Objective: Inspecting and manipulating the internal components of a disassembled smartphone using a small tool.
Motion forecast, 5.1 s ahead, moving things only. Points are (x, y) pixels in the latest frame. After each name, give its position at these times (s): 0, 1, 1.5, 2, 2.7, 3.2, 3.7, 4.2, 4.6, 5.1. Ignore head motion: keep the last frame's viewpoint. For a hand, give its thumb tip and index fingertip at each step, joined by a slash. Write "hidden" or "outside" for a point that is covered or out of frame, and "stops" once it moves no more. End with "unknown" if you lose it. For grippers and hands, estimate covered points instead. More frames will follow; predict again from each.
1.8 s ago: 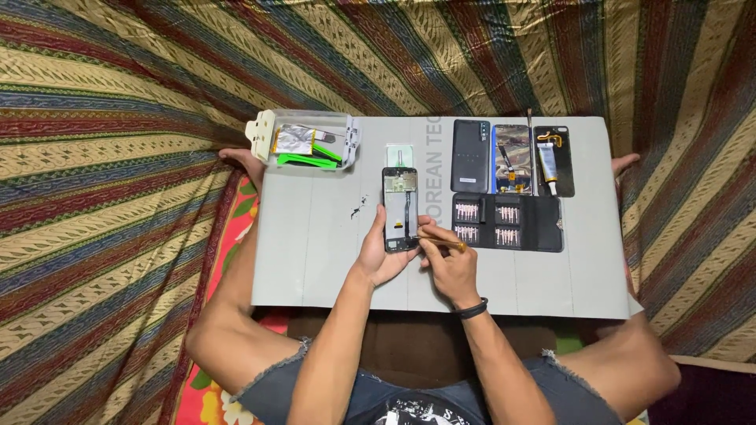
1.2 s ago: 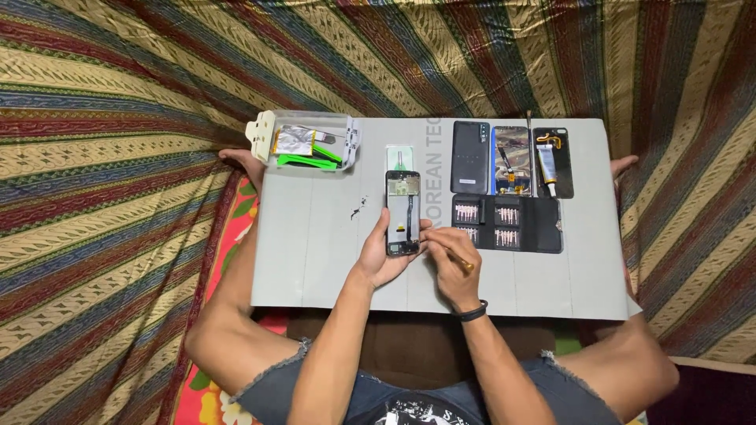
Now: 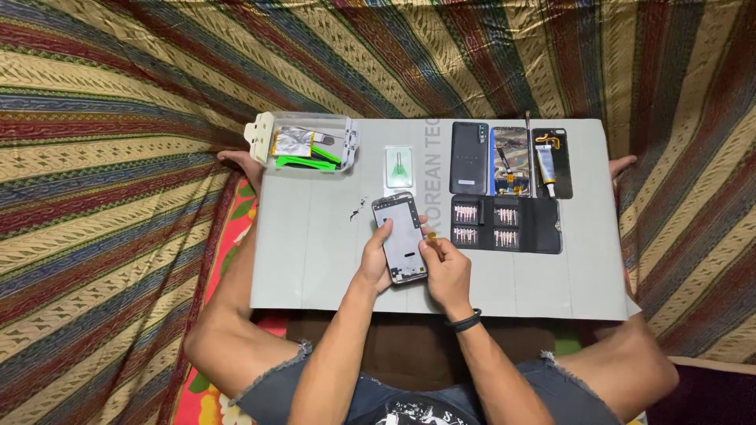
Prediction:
copper-colored precision screwdriver: (430, 236) (475, 174) (464, 168) stops
thin dark-handled brush: (532, 155) (532, 155) (532, 155) (532, 155) (532, 155) (539, 116) (575, 118) (573, 172) (467, 215) (451, 208)
left hand: (391, 221)/(421, 218) (371, 209)/(418, 220) (373, 209)/(418, 220) (376, 209)/(419, 219) (379, 207)/(421, 220) (383, 208)/(421, 220) (386, 213)/(419, 204) (368, 206)/(419, 219) (368, 207)/(416, 217) (381, 207)/(426, 219)
right hand: (423, 244)/(421, 251) (476, 184)/(477, 174) (468, 177)/(462, 174) (538, 163)/(548, 164) (533, 120)/(538, 138) (535, 115)/(539, 133) (598, 101)/(593, 105) (518, 195)/(530, 192) (426, 213)/(425, 205) (430, 204)/(423, 201)

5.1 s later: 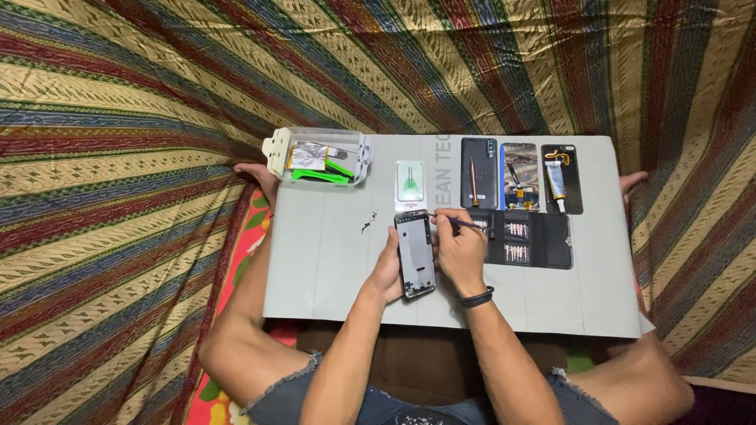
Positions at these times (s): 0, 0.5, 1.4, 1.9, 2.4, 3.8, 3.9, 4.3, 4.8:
thin dark-handled brush: (462, 223) (461, 219) (458, 216) (464, 221) (462, 224) (487, 245) (485, 243) (468, 260) (465, 288)
right hand: (440, 217)/(433, 215) (438, 221)/(430, 217) (441, 215)/(432, 213) (446, 211)/(438, 211) (443, 214)/(436, 212) (453, 226)/(451, 223) (450, 222)/(450, 219) (439, 246)/(437, 243) (436, 280)/(434, 281)

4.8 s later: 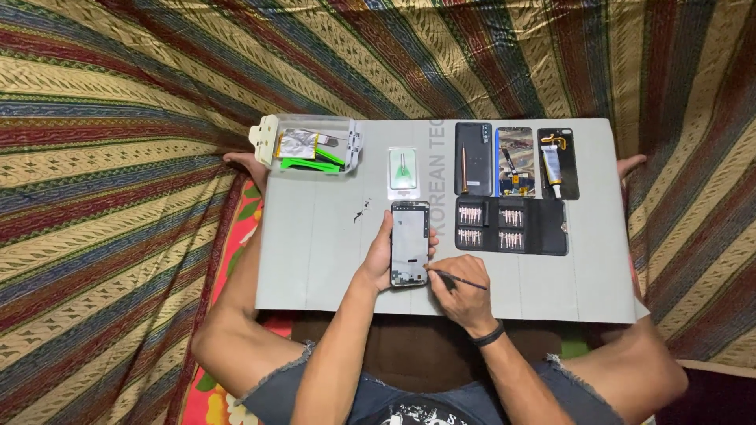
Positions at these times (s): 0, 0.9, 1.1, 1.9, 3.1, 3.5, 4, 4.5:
thin dark-handled brush: (456, 279) (466, 286) (462, 280) (445, 285) (437, 275) (444, 277) (446, 285) (457, 286)
right hand: (429, 270)/(427, 270) (432, 269)/(430, 271) (431, 277)/(429, 281) (414, 281)/(410, 282) (410, 274)/(408, 277) (415, 274)/(411, 276) (408, 281)/(402, 282) (417, 280)/(413, 278)

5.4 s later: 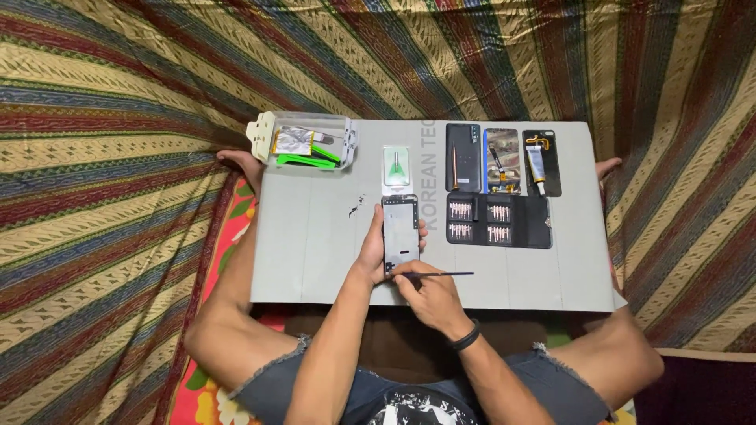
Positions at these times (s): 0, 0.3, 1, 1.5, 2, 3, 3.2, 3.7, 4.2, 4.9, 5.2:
thin dark-handled brush: (430, 274) (444, 267) (442, 269) (434, 265) (432, 267) (433, 273) (447, 266) (439, 266) (435, 269) (443, 266) (438, 254)
right hand: (397, 274)/(393, 270) (423, 268)/(421, 268) (419, 271)/(420, 273) (403, 272)/(399, 270) (400, 274)/(396, 272) (403, 273)/(398, 273) (428, 264)/(424, 268) (406, 271)/(402, 270) (411, 272)/(409, 271) (418, 268)/(415, 268) (399, 249)/(393, 242)

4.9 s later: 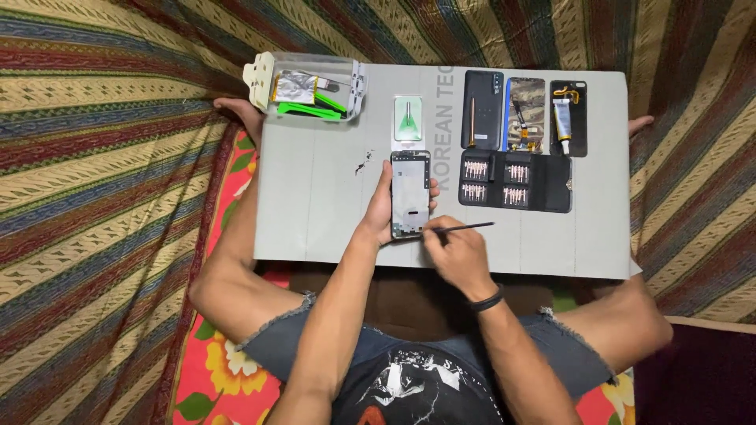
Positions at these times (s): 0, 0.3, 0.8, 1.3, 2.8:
thin dark-handled brush: (454, 228) (449, 215) (434, 202) (442, 188) (450, 229)
right hand: (427, 229)/(424, 229) (408, 208)/(401, 201) (402, 189)/(397, 191) (407, 169)/(399, 168) (433, 200)/(433, 188)

